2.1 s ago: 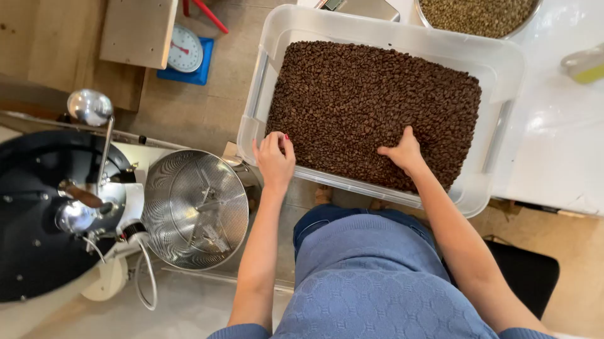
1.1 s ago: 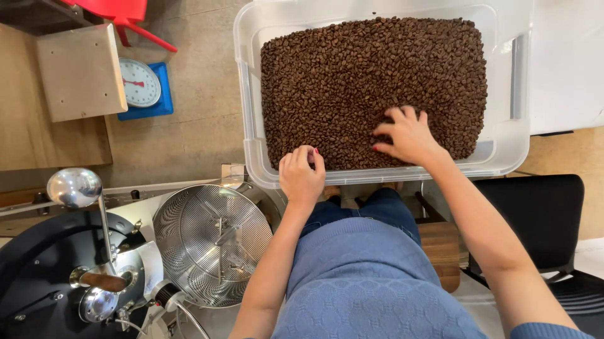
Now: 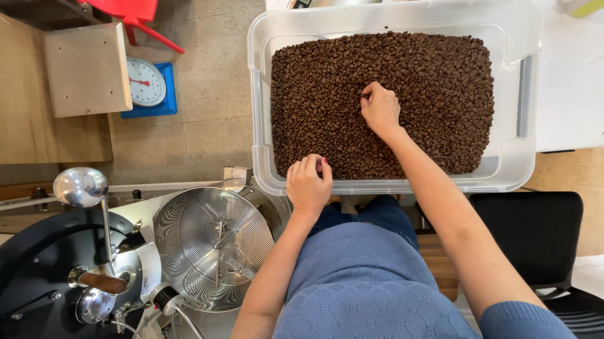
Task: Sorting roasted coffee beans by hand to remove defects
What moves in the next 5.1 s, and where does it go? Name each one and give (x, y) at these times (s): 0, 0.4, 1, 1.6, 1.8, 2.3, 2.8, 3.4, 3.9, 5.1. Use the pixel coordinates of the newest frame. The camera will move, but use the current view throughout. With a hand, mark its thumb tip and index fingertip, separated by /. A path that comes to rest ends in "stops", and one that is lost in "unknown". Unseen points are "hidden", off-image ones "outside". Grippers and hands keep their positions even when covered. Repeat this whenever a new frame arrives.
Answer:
left hand: (322, 161)/(321, 166) (323, 161)/(322, 166) (321, 161)/(321, 166) (323, 161)/(321, 173) (322, 161)/(320, 170) (322, 165)/(322, 173) (321, 165)/(321, 173) (321, 165)/(321, 170) (323, 166)/(323, 175) (334, 165)/(336, 155)
right hand: (364, 101)/(366, 95) (376, 100)/(372, 102) (328, 117)/(321, 111) (314, 130)/(309, 122) (349, 126)/(346, 117) (380, 100)/(375, 96) (373, 96)/(368, 93) (374, 124)/(366, 128) (352, 154)/(344, 157) unknown

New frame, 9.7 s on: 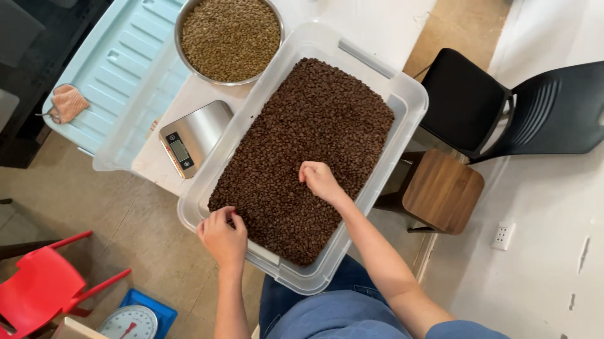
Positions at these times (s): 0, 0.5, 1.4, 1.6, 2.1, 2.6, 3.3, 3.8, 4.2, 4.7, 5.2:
left hand: (232, 215)/(233, 210) (229, 213)/(227, 213) (252, 224)/(249, 221) (247, 223)/(241, 221) (236, 226)/(231, 227) (236, 228)/(233, 226) (241, 225)/(236, 225) stops
right hand: (305, 174)/(300, 179) (298, 184)/(289, 186) (292, 178)/(289, 181) (282, 181)/(280, 175) (256, 162)/(253, 158) (251, 158)/(251, 157) (343, 156)/(333, 156) (346, 137)/(348, 132) (348, 134)/(346, 134) (334, 160)/(332, 160) (328, 139)/(324, 133)

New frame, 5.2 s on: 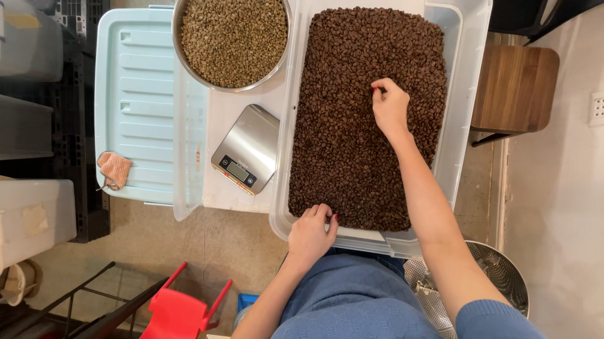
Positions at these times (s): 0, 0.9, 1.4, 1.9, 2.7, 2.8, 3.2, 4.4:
clear plastic bin of roasted coffee beans: (374, 118) (374, 118) (374, 118) (374, 118) (370, 129) (372, 117) (370, 118) (369, 122)
steel bowl of green coffee beans: (233, 39) (237, 34) (237, 1) outside outside stops
left hand: (335, 216)/(329, 217) (185, 73)/(209, 69) (177, 24)/(213, 21) outside (290, 113)/(286, 100) (289, 109)/(284, 94) (288, 109)/(281, 95) (287, 104)/(279, 94)
right hand: (379, 94)/(371, 89) (382, 92)/(378, 95) (394, 114)/(389, 119) (470, 114)/(488, 112) (453, 137)/(461, 152) (453, 128)/(464, 143) (451, 126)/(454, 137) (401, 125)/(398, 130)

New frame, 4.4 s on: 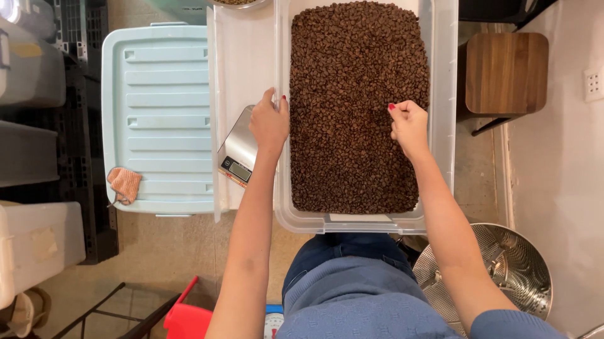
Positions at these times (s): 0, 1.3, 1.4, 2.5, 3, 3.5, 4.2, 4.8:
clear plastic bin of roasted coffee beans: (361, 107) hidden hidden hidden hidden hidden hidden (351, 137)
left hand: (281, 99)/(273, 91) outside outside outside outside outside outside outside/(118, 338)
right hand: (392, 107)/(390, 112) outside outside outside outside outside outside (152, 332)/(150, 330)

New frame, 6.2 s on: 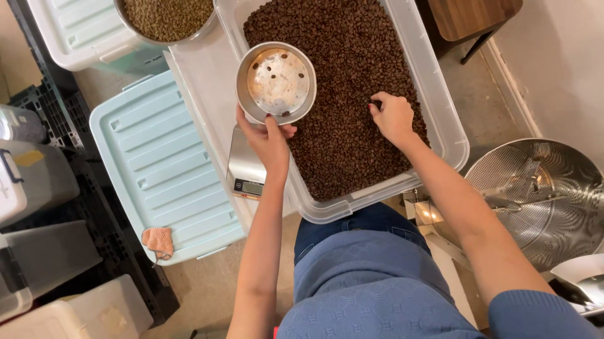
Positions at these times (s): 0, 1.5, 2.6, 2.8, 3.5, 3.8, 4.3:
small round metal tin: (276, 83) (292, 65) (281, 66) (278, 66) (272, 69) (270, 70) (266, 74)
right hand: (373, 106)/(372, 100) (371, 80)/(367, 77) (370, 132)/(351, 125) (377, 115)/(356, 112) (343, 97)/(341, 98) (347, 91)/(339, 89) (326, 109)/(321, 107)

